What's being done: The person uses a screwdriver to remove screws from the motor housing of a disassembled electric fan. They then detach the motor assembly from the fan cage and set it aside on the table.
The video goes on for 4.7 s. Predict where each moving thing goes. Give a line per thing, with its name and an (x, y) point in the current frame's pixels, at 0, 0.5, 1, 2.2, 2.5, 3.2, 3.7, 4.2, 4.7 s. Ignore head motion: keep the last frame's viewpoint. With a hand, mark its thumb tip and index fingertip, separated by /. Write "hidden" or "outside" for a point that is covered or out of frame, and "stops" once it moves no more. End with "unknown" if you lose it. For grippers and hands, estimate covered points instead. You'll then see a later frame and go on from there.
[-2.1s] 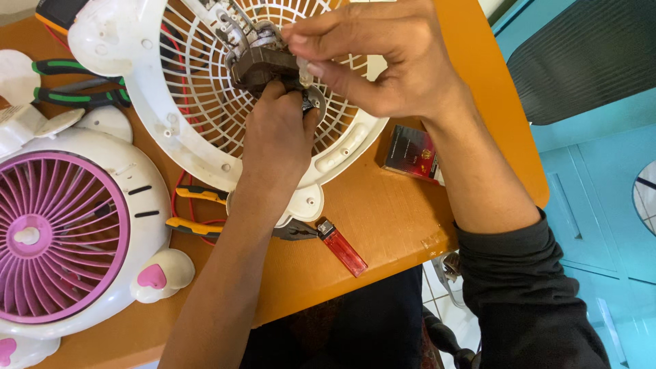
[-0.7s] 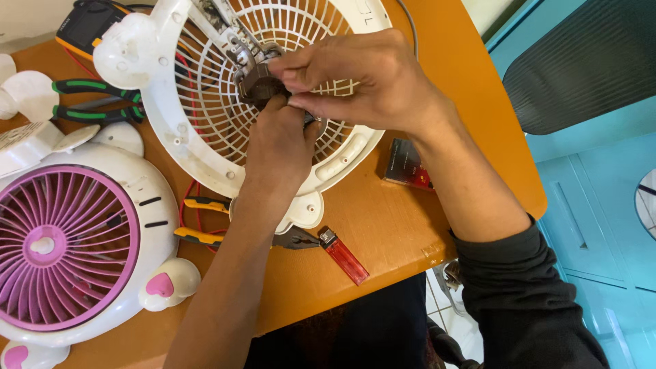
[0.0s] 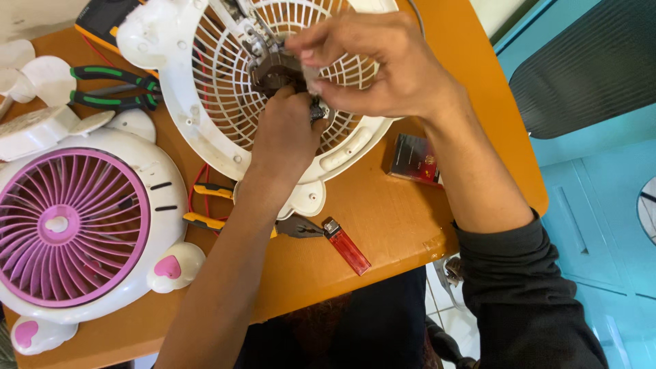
clear and yellow screwdriver: (311, 76) (313, 73) (305, 78) (327, 67) (330, 68) (322, 73) (335, 68) stops
white fan cage with motor: (281, 68) (298, 76) (308, 75) (311, 63) stops
left hand: (326, 123)/(313, 106) (319, 142)/(310, 123) (311, 142)/(317, 111) (310, 124)/(324, 103) stops
right hand: (323, 84)/(325, 68) (317, 82)/(327, 63) (311, 79)/(308, 56) (334, 65)/(333, 51) (331, 67)/(336, 52) (323, 69)/(332, 55) (333, 59)/(355, 49) (322, 65)/(348, 46) (321, 61)/(353, 51)

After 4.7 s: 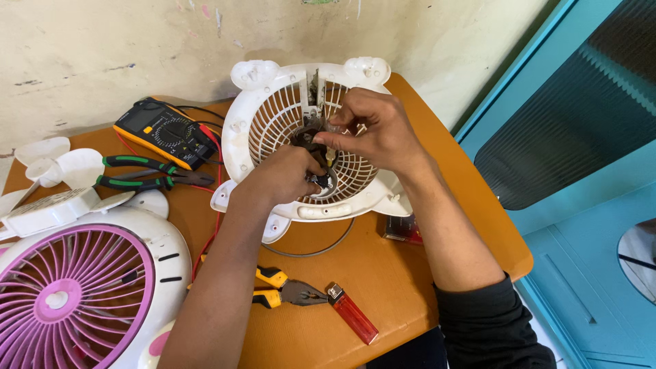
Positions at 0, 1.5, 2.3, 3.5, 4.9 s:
clear and yellow screwdriver: (332, 144) (358, 131) (362, 130) (549, 329) (546, 339)
white fan cage with motor: (313, 141) (309, 142) (311, 142) (342, 203) (342, 203)
left hand: (315, 194)/(322, 175) (305, 182)/(321, 170) (319, 168)/(317, 162) (464, 343)/(485, 324) (481, 340)/(479, 328)
right hand: (321, 137)/(345, 129) (354, 103)/(373, 95) (366, 95)/(369, 79) (548, 334)/(572, 319) (556, 344)/(578, 337)

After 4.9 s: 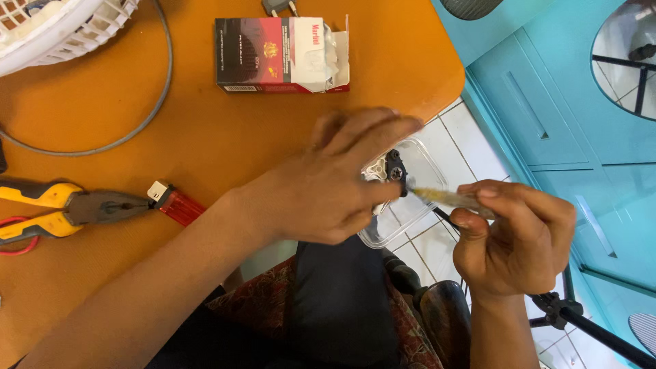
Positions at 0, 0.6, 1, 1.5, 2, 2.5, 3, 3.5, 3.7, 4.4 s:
clear and yellow screwdriver: (447, 198) (435, 200) (452, 199) (426, 202) (420, 216) (441, 213) (485, 216) (464, 216) (467, 212) (493, 152)
left hand: (372, 212)/(374, 197) (373, 193)/(367, 182) (363, 220)/(359, 206) (374, 216)/(369, 204) (378, 207)/(361, 203) (383, 223)/(381, 206) (378, 229)/(374, 219) (377, 122)/(391, 136) (363, 110)/(379, 131) (380, 130)/(387, 133)
right hand: (457, 203)/(488, 188) (448, 212)/(473, 192) (475, 210)/(500, 186) (436, 209)/(461, 188) (444, 228)/(461, 204) (478, 227)/(496, 202) (560, 228)/(560, 205) (518, 222)/(523, 201) (525, 217)/(532, 199) (589, 123)/(562, 116)

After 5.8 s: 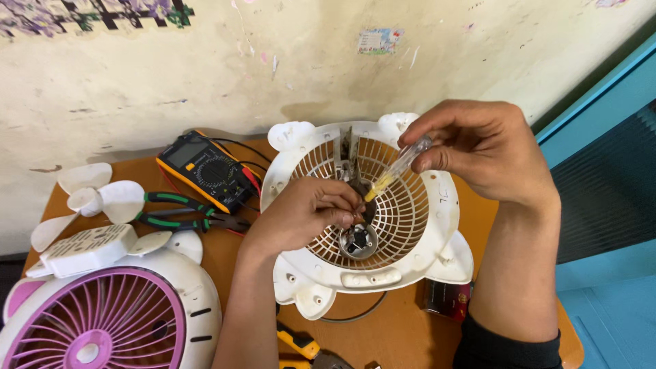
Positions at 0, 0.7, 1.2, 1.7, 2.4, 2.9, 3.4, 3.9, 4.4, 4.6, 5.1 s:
clear and yellow screwdriver: (393, 172) (403, 165) (402, 169) (395, 172) (393, 171) (390, 167) (387, 166) (388, 165) (382, 158) (376, 160) (371, 163)
small metal screw: hidden (355, 210) (351, 211) (349, 206) (350, 203) (347, 199) (345, 197) (344, 197) (342, 196) (342, 201) hidden
left hand: (351, 223)/(361, 210) (347, 216)/(360, 204) (346, 217)/(355, 208) (343, 211)/(350, 202) (347, 210)/(350, 200) (343, 204)/(348, 197) (340, 202)/(346, 195) (338, 200)/(345, 194) (339, 200)/(345, 193) (338, 205)/(345, 194) (339, 206)/(346, 193)
right hand: (416, 158)/(407, 134) (429, 146)/(426, 126) (433, 147)/(423, 133) (417, 157)/(410, 137) (418, 154)/(413, 134) (415, 149)/(410, 130) (410, 146)/(403, 128) (410, 145)/(406, 126) (395, 150)/(405, 112) (384, 162)/(395, 128) (375, 167)/(388, 127)

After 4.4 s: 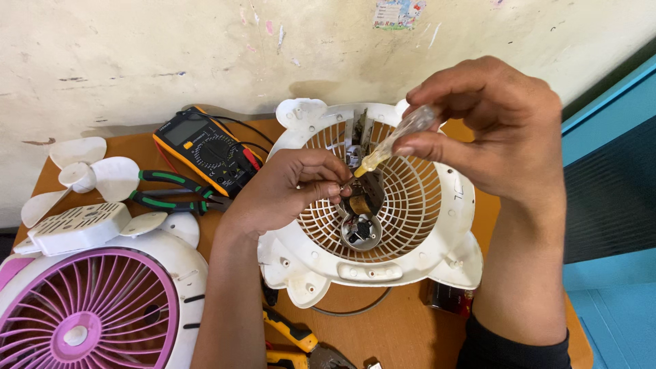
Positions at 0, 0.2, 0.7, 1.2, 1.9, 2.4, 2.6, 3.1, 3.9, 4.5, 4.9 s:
clear and yellow screwdriver: (390, 147) (383, 149) (378, 152) (373, 154) (382, 157) (398, 182) (403, 188) (420, 228) (433, 260) (446, 258) (447, 242)
white fan cage with motor: (365, 193) (365, 193) (365, 193) (365, 193) (365, 193) (369, 190) (370, 192) (366, 193) (368, 204) stops
small metal screw: (343, 187) (343, 192) hidden hidden hidden hidden hidden hidden (382, 252) (389, 249) (388, 246)
left hand: (339, 191)/(346, 184) (339, 196)/(346, 185) (339, 197)/(347, 183) (339, 196)/(343, 182) (335, 195)/(347, 182) (345, 246)/(357, 207) (349, 256)/(361, 212) (350, 251)/(363, 218) (347, 258)/(367, 232) (349, 257)/(362, 232) (352, 266)/(360, 245)
right hand: (405, 139)/(419, 95) (391, 152)/(406, 113) (382, 157)/(398, 112) (380, 168)/(392, 126) (384, 168)/(393, 119) (405, 195)/(404, 159) (408, 203)/(409, 167) (428, 243)/(439, 214) (444, 276)/(466, 254) (457, 269)/(485, 248) (459, 249)/(483, 225)

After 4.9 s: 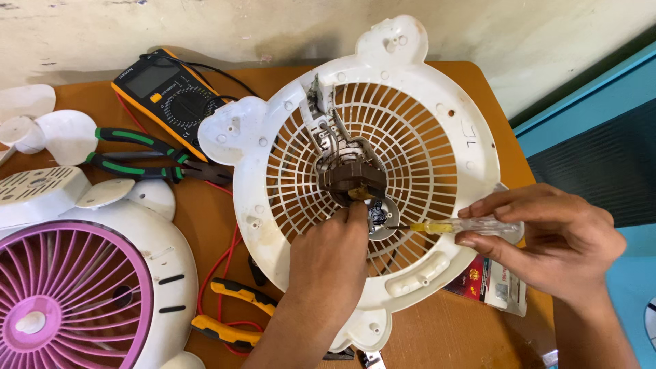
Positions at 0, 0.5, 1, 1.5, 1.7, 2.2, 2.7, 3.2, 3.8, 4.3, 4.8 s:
clear and yellow screwdriver: (459, 227) (433, 211) (423, 215) (414, 215) (400, 218) (397, 223) (395, 228) (391, 234) (383, 225) (392, 233) (376, 226)
left hand: (344, 245)/(353, 222) (340, 236)/(356, 222) (340, 239)/(354, 225) (343, 236)/(355, 226) (347, 234)/(348, 229) (362, 231)/(372, 219) (354, 228)/(364, 222) (366, 237)/(366, 218) (359, 223)/(360, 214) (364, 228)/(368, 213) (362, 221)/(359, 211)
right hand: (472, 235)/(505, 210) (444, 221)/(457, 188) (436, 229)/(443, 198) (419, 238)/(418, 206) (398, 233)/(406, 209) (386, 258)/(383, 244) (395, 256)/(385, 236) (392, 246)/(381, 229) (380, 246)/(394, 229) (405, 246)/(410, 236) (385, 241)/(400, 230)

